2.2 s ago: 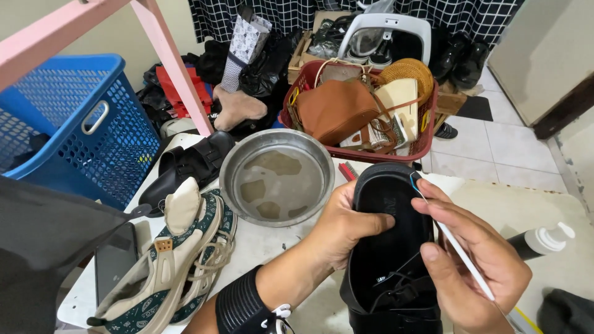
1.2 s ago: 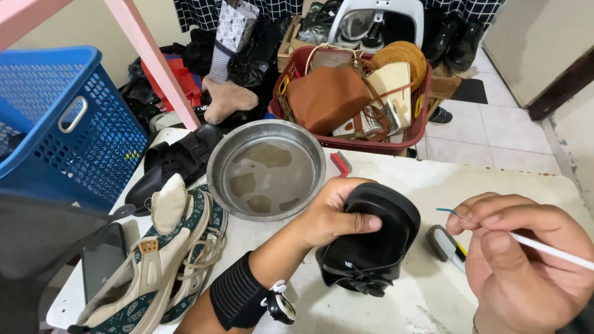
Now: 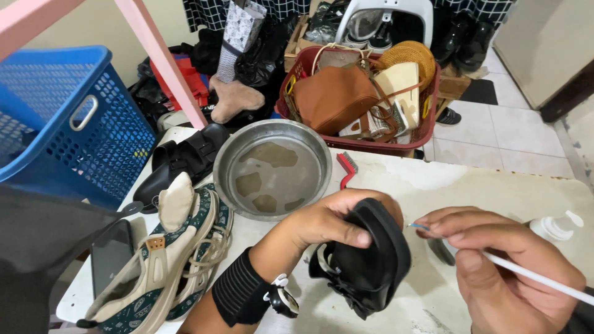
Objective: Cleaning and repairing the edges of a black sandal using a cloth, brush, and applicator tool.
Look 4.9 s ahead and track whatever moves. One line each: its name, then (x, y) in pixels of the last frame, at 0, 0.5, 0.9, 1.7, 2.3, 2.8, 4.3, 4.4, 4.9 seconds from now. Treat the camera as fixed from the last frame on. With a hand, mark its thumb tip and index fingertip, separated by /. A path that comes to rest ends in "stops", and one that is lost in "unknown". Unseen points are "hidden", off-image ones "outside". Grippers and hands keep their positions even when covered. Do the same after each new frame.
black buckle sandal: (366, 260) (363, 275) (364, 277) (365, 277) (368, 272) (365, 246) (357, 225) (357, 223) (356, 220)
white double-ended pick tool: (524, 273) (523, 271) (514, 273) (524, 282) (530, 263) (513, 274) (471, 235) (468, 233) (453, 233)
left hand: (370, 242)/(392, 228) (369, 254)/(397, 232) (371, 260)/(405, 239) (373, 259)/(403, 241) (375, 240)/(404, 228) (371, 196)/(390, 194) (358, 176)/(376, 171) (357, 175)/(375, 171) (357, 173)/(372, 167)
right hand: (466, 253)/(455, 242) (468, 256)/(441, 238) (456, 257)/(430, 242) (458, 266)/(433, 256) (477, 261)/(450, 250) (454, 250)/(439, 238) (417, 239)/(401, 245) (413, 239)/(399, 247) (398, 244)/(393, 258)

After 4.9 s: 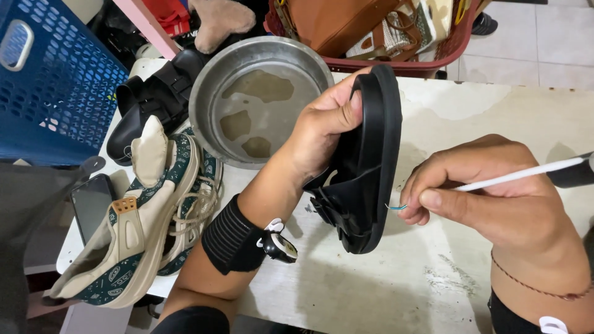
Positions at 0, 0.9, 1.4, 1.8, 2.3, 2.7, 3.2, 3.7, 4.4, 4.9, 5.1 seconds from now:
black buckle sandal: (365, 163) (364, 157) (363, 153) (361, 147) (369, 164) (384, 176) (421, 202) (417, 207) (420, 217) stops
white double-ended pick tool: (506, 178) (469, 183) (451, 189) (454, 194) outside outside outside outside outside outside outside
left hand: (367, 99)/(390, 88) (362, 94)/(385, 81) (360, 89)/(383, 80) (354, 82)/(377, 68) (361, 89)/(384, 84) (387, 149)/(370, 116) (430, 251)/(477, 115) (422, 263)/(472, 123) (428, 281)/(487, 142) (430, 275)/(488, 137) (430, 275)/(488, 136)
right hand: (423, 195)/(412, 210) (400, 214)/(404, 235) (396, 226)/(407, 244) (403, 231)/(418, 245) (542, 159)/(507, 169) (553, 169)/(529, 157) (548, 172)/(538, 156) (510, 172)/(557, 176) (507, 170)/(559, 184) (504, 162)/(554, 180) (505, 162)/(555, 182)

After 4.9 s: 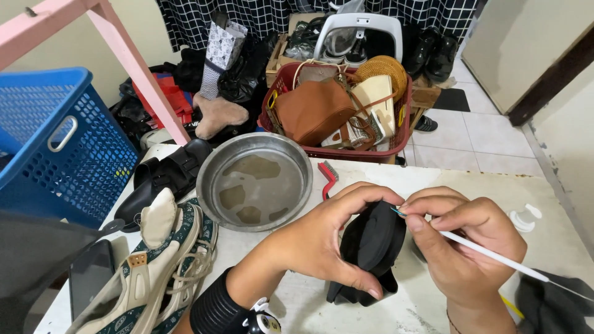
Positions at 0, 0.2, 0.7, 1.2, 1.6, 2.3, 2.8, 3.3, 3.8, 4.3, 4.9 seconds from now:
black buckle sandal: (369, 250) (370, 251) (370, 250) (372, 250) (373, 251) (373, 243) (364, 241) (364, 238) (368, 242) stops
white double-ended pick tool: (487, 252) (489, 253) (488, 254) (489, 255) (494, 258) (510, 243) (466, 197) (436, 200) (506, 220) (497, 222) (495, 224)
left hand: (378, 293)/(400, 201) (379, 293)/(400, 201) (380, 292)/(400, 200) (381, 292)/(402, 201) (381, 295)/(403, 202) (385, 281)/(400, 190) (378, 254)/(381, 173) (378, 256)/(381, 171) (378, 266)/(388, 181) (378, 281)/(395, 192) (378, 277)/(394, 189)
right hand: (415, 217)/(441, 227) (415, 217)/(442, 228) (415, 214)/(440, 224) (415, 214)/(441, 227) (418, 217)/(446, 224) (435, 219)/(460, 217) (434, 239)/(508, 121) (426, 243)/(446, 157) (474, 227)/(454, 201) (469, 221)/(477, 213) (468, 218)/(482, 218)

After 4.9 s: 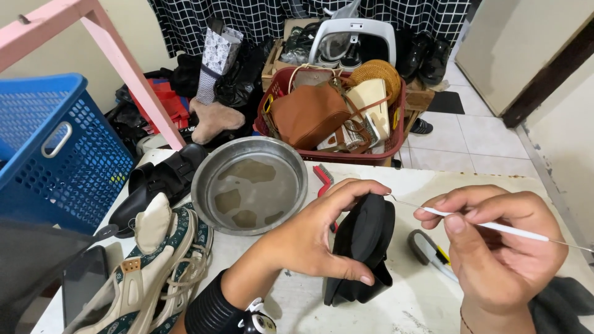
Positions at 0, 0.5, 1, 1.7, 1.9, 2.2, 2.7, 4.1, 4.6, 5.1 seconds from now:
black buckle sandal: (362, 247) (363, 246) (362, 247) (361, 244) (359, 243) (358, 241) (357, 239) (354, 228) (353, 225) (351, 220)
white double-ended pick tool: (484, 224) (481, 229) (484, 239) (478, 249) (477, 252) (475, 255) (472, 258) (454, 268) (453, 259) (443, 252)
left hand: (370, 278)/(385, 191) (370, 280)/(385, 192) (369, 279)/(385, 193) (369, 274)/(383, 188) (368, 273)/(382, 187) (368, 269)/(380, 184) (367, 266)/(380, 182) (369, 243)/(371, 165) (359, 237)/(364, 159) (360, 225)/(360, 154)
right hand: (457, 219)/(471, 218) (452, 221)/(467, 225) (454, 230)/(472, 234) (443, 237)/(461, 242) (443, 238)/(465, 246) (440, 240)/(461, 246) (440, 242)/(460, 251) (423, 250)/(438, 262) (422, 240)/(427, 257) (425, 245)/(422, 247)

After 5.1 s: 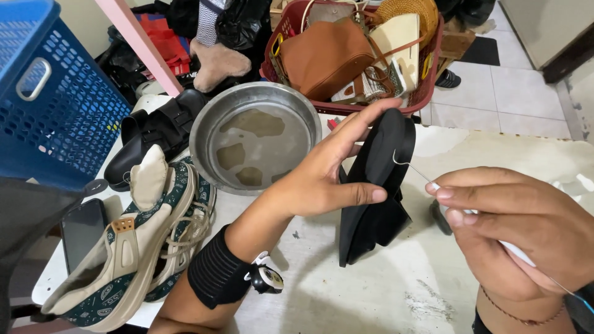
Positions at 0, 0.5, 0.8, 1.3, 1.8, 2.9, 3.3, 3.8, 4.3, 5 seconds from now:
black buckle sandal: (377, 186) (374, 182) (375, 181) (373, 178) (372, 175) (365, 169) (367, 184) (377, 192) (365, 184) (363, 179)
white double-ended pick tool: (484, 226) (477, 223) (479, 221) (469, 221) (462, 221) (438, 212) (447, 212) (461, 215) (450, 209) (452, 203)
left hand: (389, 192)/(396, 102) (385, 185)/(387, 97) (381, 193)/(388, 96) (371, 190)/(383, 94) (377, 151)/(381, 91) (372, 140)/(369, 88) (377, 161)/(377, 94) (394, 187)/(396, 101) (386, 171)/(375, 92) (383, 169)/(369, 93)
right hand: (461, 217)/(459, 219) (460, 221)/(443, 216) (465, 214)/(465, 214) (444, 205)/(453, 209) (446, 214)/(451, 211) (409, 202)/(413, 212) (404, 204)/(421, 220) (422, 209)/(436, 224) (412, 200)/(424, 214) (418, 202)/(437, 207)

